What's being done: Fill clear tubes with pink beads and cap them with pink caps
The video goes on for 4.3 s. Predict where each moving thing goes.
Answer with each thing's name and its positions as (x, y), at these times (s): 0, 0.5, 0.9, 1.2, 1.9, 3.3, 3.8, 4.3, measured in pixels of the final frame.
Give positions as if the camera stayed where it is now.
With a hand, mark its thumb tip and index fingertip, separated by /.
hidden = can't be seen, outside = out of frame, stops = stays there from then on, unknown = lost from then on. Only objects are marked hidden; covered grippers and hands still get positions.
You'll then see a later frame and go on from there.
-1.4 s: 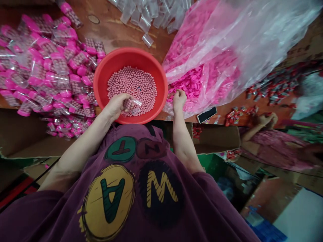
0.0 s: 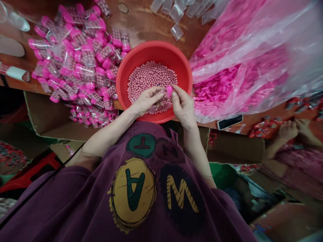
clear plastic tube: (161, 97) (160, 99) (160, 102) (161, 100) (163, 102) (138, 88) hidden hidden
pink cap: (170, 90) (167, 93) (167, 96) (168, 95) (167, 95) (142, 83) hidden hidden
left hand: (168, 91)/(166, 91) (168, 93)/(167, 93) (171, 95)/(166, 97) (171, 94)/(167, 94) (167, 95)/(164, 95) (143, 83)/(140, 84) (148, 96)/(154, 89) (153, 96)/(156, 94)
right hand: (173, 92)/(167, 83) (169, 95)/(164, 87) (168, 100)/(162, 89) (170, 100)/(165, 88) (156, 104)/(165, 88) (156, 102)/(159, 94) (157, 101)/(157, 92) (163, 104)/(162, 96)

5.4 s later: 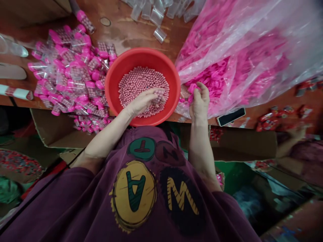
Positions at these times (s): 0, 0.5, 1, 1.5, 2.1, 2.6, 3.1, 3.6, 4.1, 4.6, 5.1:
clear plastic tube: (157, 96) (149, 98) (147, 101) (144, 105) (145, 105) (148, 103) hidden hidden hidden hidden hidden
pink cap: (192, 89) (153, 87) (149, 93) (150, 99) (150, 98) (149, 95) hidden hidden hidden hidden hidden
clear plastic tube: hidden hidden hidden hidden hidden hidden hidden (140, 99) (131, 80) (159, 98) (158, 94)
left hand: (158, 96)/(164, 92) (151, 90)/(154, 94) (150, 92)/(152, 96) (148, 99)/(151, 102) (151, 98)/(151, 104) (152, 94)/(151, 102) unknown
right hand: (195, 86)/(193, 84) (154, 88)/(155, 84) (153, 95)/(149, 89) (154, 104)/(158, 89) (151, 104)/(149, 91) (145, 107)/(147, 90) (145, 99)/(144, 96) (139, 104)/(136, 95) (180, 102)/(177, 99) (178, 101)/(180, 98) (188, 87)/(190, 86)

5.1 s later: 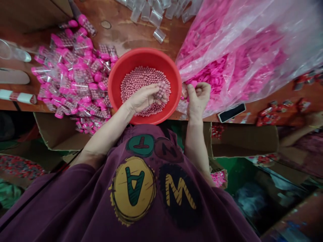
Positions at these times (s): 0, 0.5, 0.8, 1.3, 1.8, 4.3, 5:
clear plastic tube: (160, 92) (154, 91) (150, 92) (149, 95) (146, 97) (145, 102) (149, 104)
pink cap: (192, 85) (160, 83) (154, 85) (153, 86) (148, 88) hidden (153, 97)
left hand: (162, 84)/(167, 88) (152, 76)/(159, 89) (151, 80)/(154, 90) (153, 83)/(154, 91) (153, 84)/(151, 92) (152, 97)/(150, 97) (155, 99)/(154, 97)
right hand: (190, 84)/(191, 83) (163, 85)/(161, 81) (157, 87)/(155, 85) (154, 87)/(154, 84) (150, 89)/(149, 89) unknown

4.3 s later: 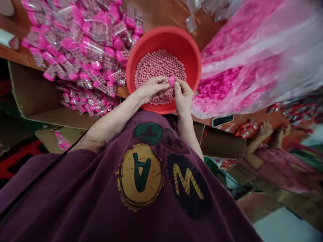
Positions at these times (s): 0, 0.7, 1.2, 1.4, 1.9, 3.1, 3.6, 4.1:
clear plastic tube: (165, 89) (166, 93) (166, 91) (166, 92) (166, 82) (166, 90) (162, 90) hidden
pink cap: hidden (173, 86) (172, 85) (172, 85) (170, 76) (171, 80) (168, 81) (166, 89)
left hand: (173, 85)/(171, 85) (173, 89)/(174, 86) (175, 86)/(174, 87) (175, 85)/(173, 85) (172, 76)/(171, 79) (173, 80)/(173, 82) (178, 84)/(171, 85) (171, 97)/(172, 97)

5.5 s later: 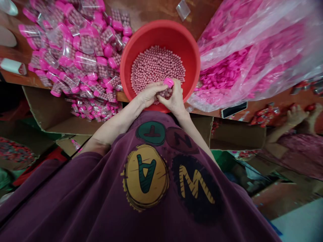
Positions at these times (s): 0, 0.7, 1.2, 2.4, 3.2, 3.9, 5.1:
clear plastic tube: hidden hidden hidden (154, 95) (156, 81) (148, 55) (154, 88)
left hand: (171, 85)/(170, 86) (176, 82)/(175, 87) (171, 80)/(167, 84) (147, 96)/(148, 92) (160, 87)/(161, 80) (150, 58)/(155, 57) unknown
right hand: (158, 95)/(165, 79) (162, 96)/(173, 76) (157, 93)/(168, 81) (159, 97)/(155, 89) (159, 86)/(157, 83) (174, 91)/(174, 88) (162, 89)/(155, 81)

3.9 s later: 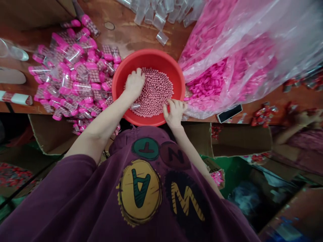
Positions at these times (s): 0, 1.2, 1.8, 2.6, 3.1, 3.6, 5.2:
clear plastic tube: (137, 75) (146, 103) (146, 104) (146, 105) (146, 105) (146, 105) (146, 100)
right hand: (164, 104)/(165, 100) (153, 103)/(145, 97) (149, 105)/(151, 104) (148, 103)/(148, 103) (149, 104)/(148, 105) (147, 105)/(146, 104) (146, 99)/(145, 95)

